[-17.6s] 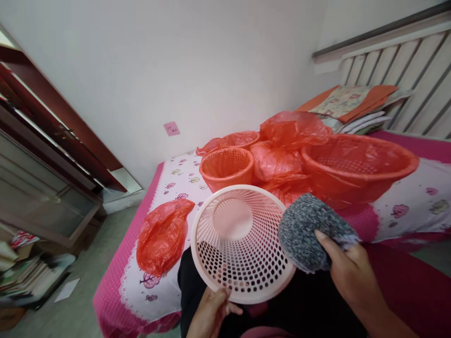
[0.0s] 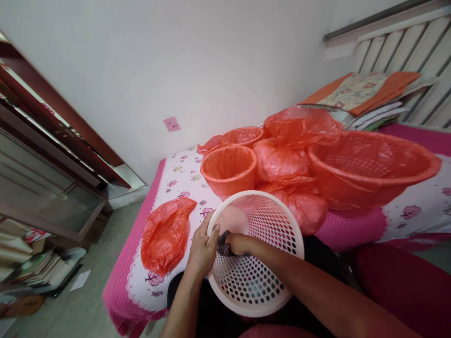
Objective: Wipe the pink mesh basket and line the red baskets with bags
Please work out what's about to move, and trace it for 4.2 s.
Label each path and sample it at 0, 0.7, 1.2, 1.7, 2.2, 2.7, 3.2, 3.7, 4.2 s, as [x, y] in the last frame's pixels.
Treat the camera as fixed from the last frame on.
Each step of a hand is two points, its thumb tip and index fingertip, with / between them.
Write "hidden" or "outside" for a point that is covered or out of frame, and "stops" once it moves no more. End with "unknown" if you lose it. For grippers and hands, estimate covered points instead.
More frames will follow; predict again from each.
pink mesh basket: [254, 253] [249, 249] [249, 245] [250, 246] [252, 249] [257, 254] [258, 254] [255, 252] [254, 252]
gray cleaning cloth: [225, 245] [226, 271] [237, 258] [247, 245] [256, 234] [230, 240] [230, 247] [235, 260] [241, 287]
left hand: [219, 222]/[220, 211] [213, 218]/[212, 209] [214, 214]/[214, 204] [215, 214]/[216, 204] [218, 218]/[218, 206] [222, 223]/[223, 210] [222, 223]/[224, 210] [220, 220]/[221, 208] [221, 219]/[221, 206]
right hand: [216, 239]/[217, 234] [235, 285]/[230, 290] unknown

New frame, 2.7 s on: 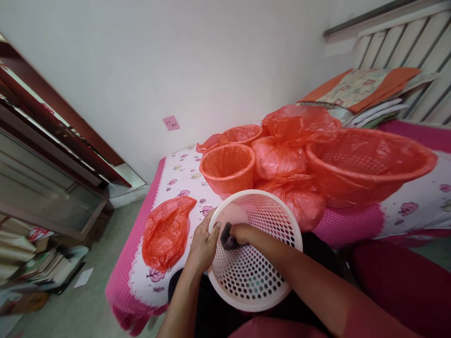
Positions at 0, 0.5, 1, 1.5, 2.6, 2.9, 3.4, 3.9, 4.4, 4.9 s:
pink mesh basket: [254, 250] [255, 250] [252, 248] [252, 248] [245, 244] [246, 249] stops
gray cleaning cloth: [229, 238] [229, 244] [233, 256] [239, 282] [287, 259] [305, 238] [301, 230] [302, 229] [302, 229] [286, 240]
left hand: [220, 220]/[221, 208] [220, 220]/[222, 207] [218, 217]/[219, 206] [219, 216]/[219, 204] [211, 216]/[211, 207] [210, 222]/[209, 211] [206, 225]/[206, 215] [208, 228]/[207, 217] [207, 234]/[209, 217] [206, 233]/[207, 216]
right hand: [232, 244]/[232, 239] [222, 249]/[222, 242] [246, 261]/[239, 263] [253, 293]/[254, 297] [288, 264]/[288, 275] [311, 244]/[296, 233] [298, 232]/[296, 226] stops

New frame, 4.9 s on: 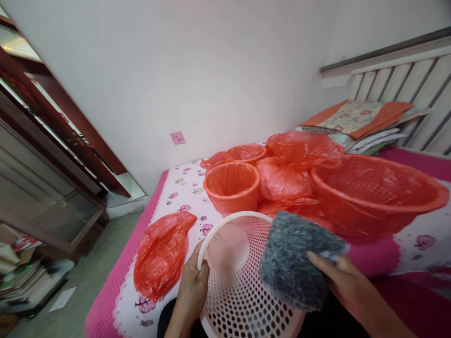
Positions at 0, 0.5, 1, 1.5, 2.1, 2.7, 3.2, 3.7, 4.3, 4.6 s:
gray cleaning cloth: [297, 274] [276, 289] [327, 190] [229, 238] [236, 236] [239, 226] [240, 227] [225, 228] stops
left hand: [209, 258]/[210, 238] [211, 258]/[212, 238] [210, 257]/[212, 236] [221, 256]/[222, 236] [224, 257]/[227, 239] [217, 259]/[222, 237] [217, 257]/[223, 237] [213, 255]/[210, 226] [215, 253]/[221, 238] [219, 254]/[224, 249]

